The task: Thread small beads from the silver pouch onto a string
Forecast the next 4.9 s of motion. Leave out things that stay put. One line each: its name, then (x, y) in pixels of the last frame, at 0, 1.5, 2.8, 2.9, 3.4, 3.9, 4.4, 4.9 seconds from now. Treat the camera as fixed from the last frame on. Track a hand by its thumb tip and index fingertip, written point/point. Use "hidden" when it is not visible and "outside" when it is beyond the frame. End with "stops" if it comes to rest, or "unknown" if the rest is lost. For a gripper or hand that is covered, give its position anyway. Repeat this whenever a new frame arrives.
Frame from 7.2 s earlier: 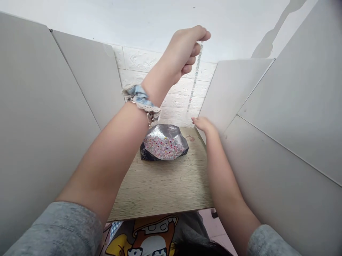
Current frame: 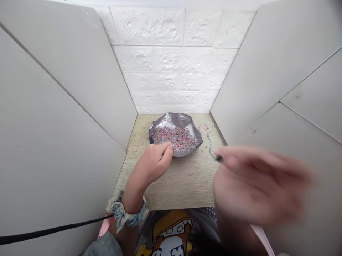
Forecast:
thin clear beading string: hidden hidden (177, 130) (176, 129) (176, 130) (169, 129) stops
left hand: (172, 147)/(172, 161) (156, 118)/(163, 117) (178, 130)/(171, 141) (177, 130)/(172, 139) (175, 131)/(176, 136) (168, 133)/(167, 137) (169, 131)/(169, 134) (169, 130)/(169, 134)

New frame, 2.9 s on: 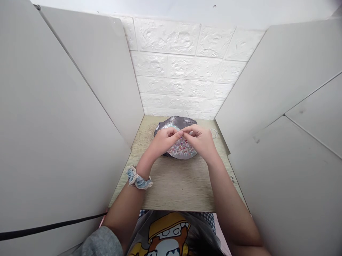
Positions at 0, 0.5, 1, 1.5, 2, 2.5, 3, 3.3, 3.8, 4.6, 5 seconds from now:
left hand: (184, 133)/(178, 141) (181, 134)/(181, 138) (174, 135)/(173, 138) (176, 133)/(175, 136) (176, 132)/(175, 136) (177, 132)/(176, 137) (179, 134)/(178, 138) stops
right hand: (185, 134)/(181, 135) (187, 135)/(184, 137) (184, 143)/(182, 147) (184, 155)/(183, 159) (186, 152)/(184, 155) (184, 155)/(183, 159) (184, 134)/(183, 138) (182, 133)/(181, 132) (181, 134)/(181, 132) (180, 134)/(180, 133) (178, 135)/(179, 134)

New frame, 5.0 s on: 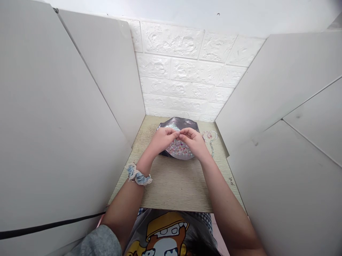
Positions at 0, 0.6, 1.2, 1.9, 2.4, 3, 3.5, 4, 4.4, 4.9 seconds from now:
right hand: (180, 136)/(180, 134) (180, 135)/(180, 138) (182, 134)/(181, 135) (181, 144)/(179, 147) (183, 149)/(180, 153) (180, 145)/(179, 148) (184, 131)/(183, 131) (183, 132)/(183, 131) (182, 133)/(182, 132) (181, 135)/(183, 136)

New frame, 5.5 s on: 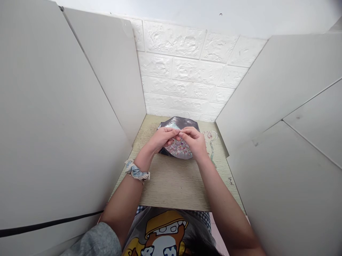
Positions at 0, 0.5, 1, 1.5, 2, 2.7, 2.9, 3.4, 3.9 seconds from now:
right hand: (180, 134)/(180, 134) (180, 133)/(180, 135) (180, 143)/(178, 147) (178, 146)/(177, 149) (180, 135)/(178, 136) (184, 130)/(183, 130) (184, 130)/(184, 130) (183, 131)/(183, 131) (181, 133)/(181, 133)

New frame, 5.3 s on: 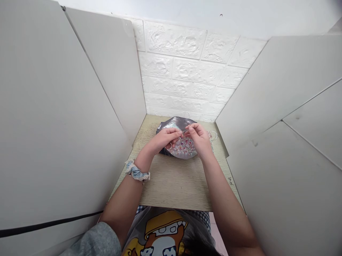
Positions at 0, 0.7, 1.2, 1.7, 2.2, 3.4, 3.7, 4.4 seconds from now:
thin clear beading string: (184, 132) (183, 131) (181, 132) (179, 129) (175, 128) (182, 134) stops
left hand: (184, 133)/(182, 139) (181, 132)/(182, 139) (183, 131)/(182, 138) (179, 126)/(180, 131) (176, 127)/(170, 134) (183, 135)/(178, 143) stops
right hand: (190, 128)/(189, 129) (186, 131)/(185, 132) (185, 135)/(182, 136) (190, 148)/(187, 152) (189, 150)/(186, 153) (184, 133)/(184, 133) stops

